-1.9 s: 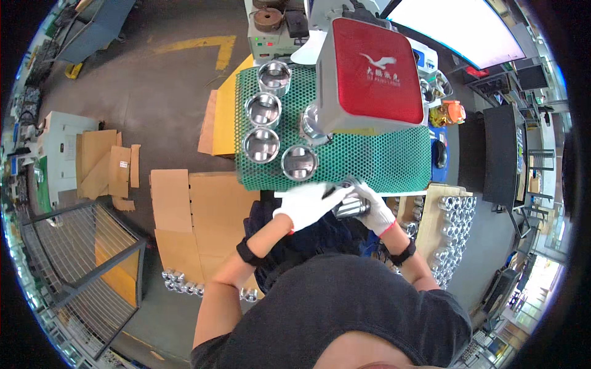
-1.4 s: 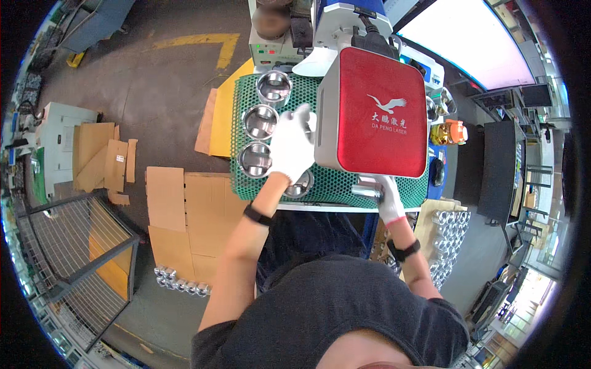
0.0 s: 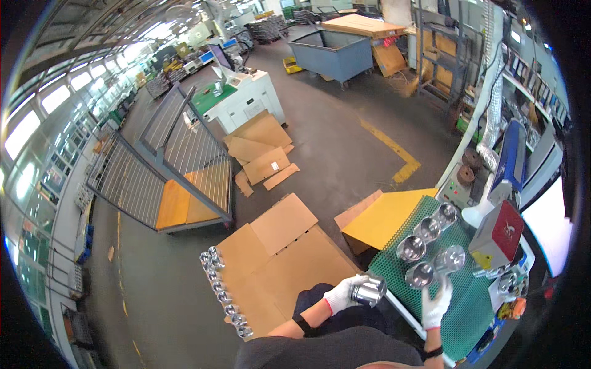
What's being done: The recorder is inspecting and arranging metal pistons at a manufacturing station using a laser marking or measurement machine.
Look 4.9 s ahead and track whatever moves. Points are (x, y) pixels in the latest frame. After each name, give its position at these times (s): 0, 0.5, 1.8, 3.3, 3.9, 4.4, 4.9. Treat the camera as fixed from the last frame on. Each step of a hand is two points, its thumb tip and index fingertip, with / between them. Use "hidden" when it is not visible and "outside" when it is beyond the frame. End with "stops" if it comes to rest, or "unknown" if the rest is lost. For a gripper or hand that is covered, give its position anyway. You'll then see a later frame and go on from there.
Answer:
shiny metal piston: (368, 291) (406, 305) (390, 284) hidden hidden hidden hidden
bunch of three metal pistons: (416, 262) (416, 262) (409, 270) outside (393, 364) (342, 358) (323, 346)
pair of metal pistons: (436, 223) (436, 223) (436, 223) (403, 239) outside outside outside
left hand: (367, 278)/(373, 279) (402, 287)/(410, 292) (395, 267)/(399, 276) (402, 240)/(405, 234) outside outside outside
right hand: (428, 290)/(443, 275) (411, 311)/(410, 303) (401, 283)/(418, 257) outside (386, 368)/(391, 365) outside/(334, 361) (310, 355)/(311, 346)

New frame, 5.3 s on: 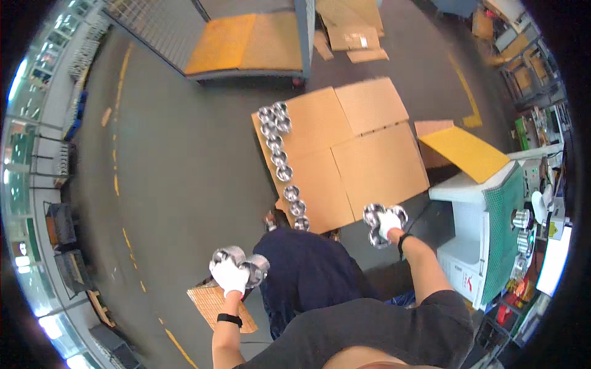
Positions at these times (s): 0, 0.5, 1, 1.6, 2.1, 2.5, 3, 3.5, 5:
bunch of three metal pistons: (383, 224) (333, 184) (317, 150) (310, 157) (298, 155) stops
pair of metal pistons: (240, 266) (294, 220) (314, 218) (327, 215) (317, 198) (309, 194) stops
left hand: (243, 264)/(233, 260) (291, 218)/(290, 209) (310, 215)/(311, 207) (322, 205)/(322, 206) (314, 193)/(313, 188) (308, 222)/(299, 213) (280, 278)/(274, 281) (233, 240)/(236, 240) (322, 355)/(323, 349)
right hand: (379, 222)/(379, 220) (324, 180)/(323, 175) (305, 150)/(304, 141) (304, 176)/(301, 158) (330, 205)/(321, 194) (370, 260)/(368, 257) (394, 269)/(393, 267) (366, 270)/(365, 264) (247, 351)/(246, 348)

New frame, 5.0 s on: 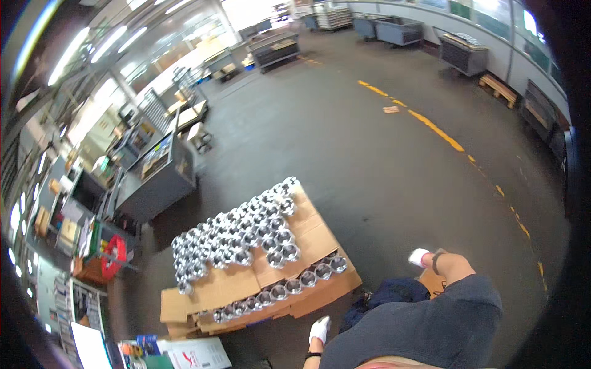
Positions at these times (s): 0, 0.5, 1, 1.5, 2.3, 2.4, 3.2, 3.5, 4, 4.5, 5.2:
bunch of three metal pistons: (288, 199) (288, 199) (288, 199) (288, 199) (282, 204) (282, 204) (287, 203) (293, 196) (301, 166) (307, 158) (311, 175)
bunch of three metal pistons: (284, 235) (284, 235) (284, 235) (284, 235) (284, 235) (284, 235) (287, 234) (291, 237) (300, 235) (301, 243) (413, 221)
left hand: (330, 318)/(330, 319) (328, 323)/(329, 328) (387, 201)/(384, 201) (334, 293)/(339, 293) (328, 231)/(330, 235) (325, 229)/(327, 234) (275, 218)/(273, 230) (280, 224)/(277, 233) (292, 223)/(288, 240) (288, 237)/(293, 245) (402, 222)/(410, 233)
right hand: (412, 263)/(412, 262) (424, 272)/(424, 273) (423, 225)/(422, 226) (378, 196)/(377, 197) (279, 195)/(277, 210) (279, 194)/(278, 210) (287, 204)/(287, 210) (294, 196)/(294, 198) (303, 166)/(302, 170) (310, 159)/(309, 162) (317, 173)/(313, 180)

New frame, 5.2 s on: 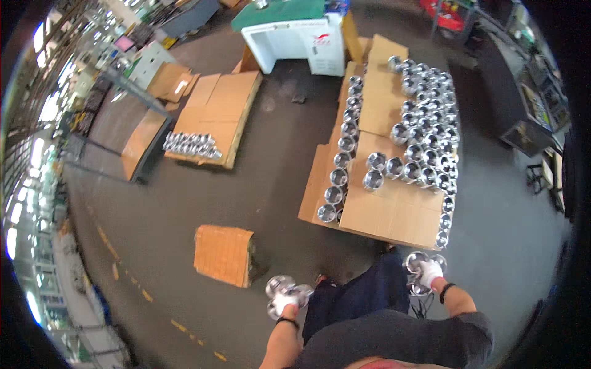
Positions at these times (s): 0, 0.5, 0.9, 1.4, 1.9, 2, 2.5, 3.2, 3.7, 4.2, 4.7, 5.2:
bunch of three metal pistons: (423, 271) (376, 256) (326, 183) (315, 151) (320, 164) (318, 159) (335, 81) (313, 6) outside stops
bunch of three metal pistons: (287, 297) (248, 324) (229, 280) (203, 203) (206, 121) (215, 112) (268, 27) (288, 3) stops
bunch of three metal pistons: (411, 81) (411, 81) (411, 81) (411, 81) (411, 81) (411, 81) (411, 81) (411, 81) (411, 81) (411, 81) (422, 95) (420, 93)
left hand: (296, 291)/(282, 284) (250, 311)/(248, 312) (225, 260)/(226, 262) (199, 192)/(204, 195) (210, 114)/(209, 114) (220, 108)/(218, 108) (263, 26)/(266, 22) (285, 3)/outside (271, 10)/(272, 11) (276, 32)/(274, 33) (286, 36)/(284, 38) (282, 37)/(279, 39)
right hand: (418, 279)/(418, 268) (375, 261)/(373, 251) (324, 188)/(325, 174) (307, 152)/(319, 145) (330, 151)/(323, 155) (331, 150)/(323, 150) (346, 74)/(340, 73) (310, 5)/(313, 4) outside (381, 62)/(388, 68) (411, 96)/(424, 106) (411, 96)/(424, 108)

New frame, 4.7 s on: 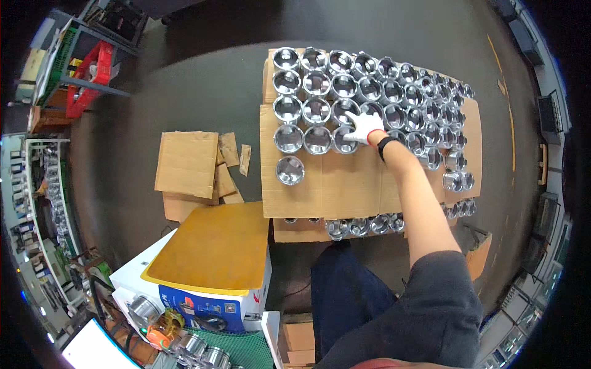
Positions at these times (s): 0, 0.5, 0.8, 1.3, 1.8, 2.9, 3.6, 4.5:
bunch of three metal pistons: (354, 122) (355, 126) (356, 126) (354, 178) (344, 300) (241, 365) (234, 365) (234, 365)
shiny metal piston: hidden hidden hidden hidden hidden (262, 351) outside outside
left hand: (303, 348)/(299, 347) (306, 351)/(303, 350) (311, 354)/(308, 353) (330, 366)/(328, 364) (381, 355)/(381, 352) (262, 340)/(256, 333) outside outside
right hand: (348, 139)/(350, 113) (347, 139)/(350, 113) (349, 138)/(351, 116) (348, 176)/(352, 165) (353, 289)/(340, 273) (261, 363)/(245, 366) outside outside

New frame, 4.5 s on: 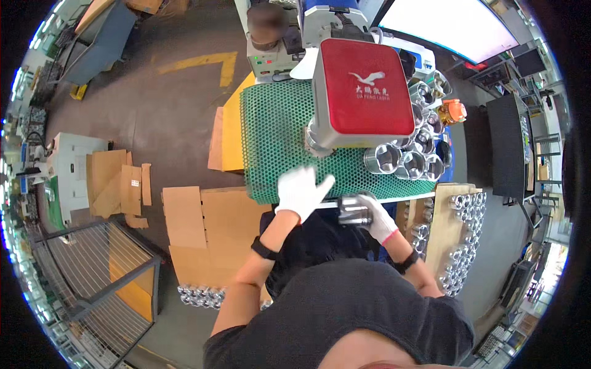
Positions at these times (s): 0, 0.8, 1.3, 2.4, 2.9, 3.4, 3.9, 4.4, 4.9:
shiny metal piston: (317, 137) (249, 224) (250, 279) (301, 231) (294, 244) (288, 212) (274, 101) stops
shiny metal piston: (355, 210) (318, 133) stops
shiny metal piston: (382, 159) (382, 159) (382, 159) (382, 159) (382, 159) (382, 159) (382, 159) (381, 158) (330, 210)
left hand: (332, 175)/(320, 169) (245, 216)/(240, 207) (236, 273)/(245, 267) (305, 233)/(300, 212) (239, 242)/(239, 221) (254, 257)/(252, 250) (261, 232)/(255, 227) (287, 207)/(281, 198) (240, 244)/(237, 239)
right hand: (362, 200)/(354, 192) (318, 142)/(321, 121) (305, 136)/(311, 113) (331, 227)/(322, 227) (297, 211)/(280, 227) (286, 218)/(289, 213) (274, 120)/(267, 106) (377, 166)/(387, 165) (333, 223)/(332, 216)

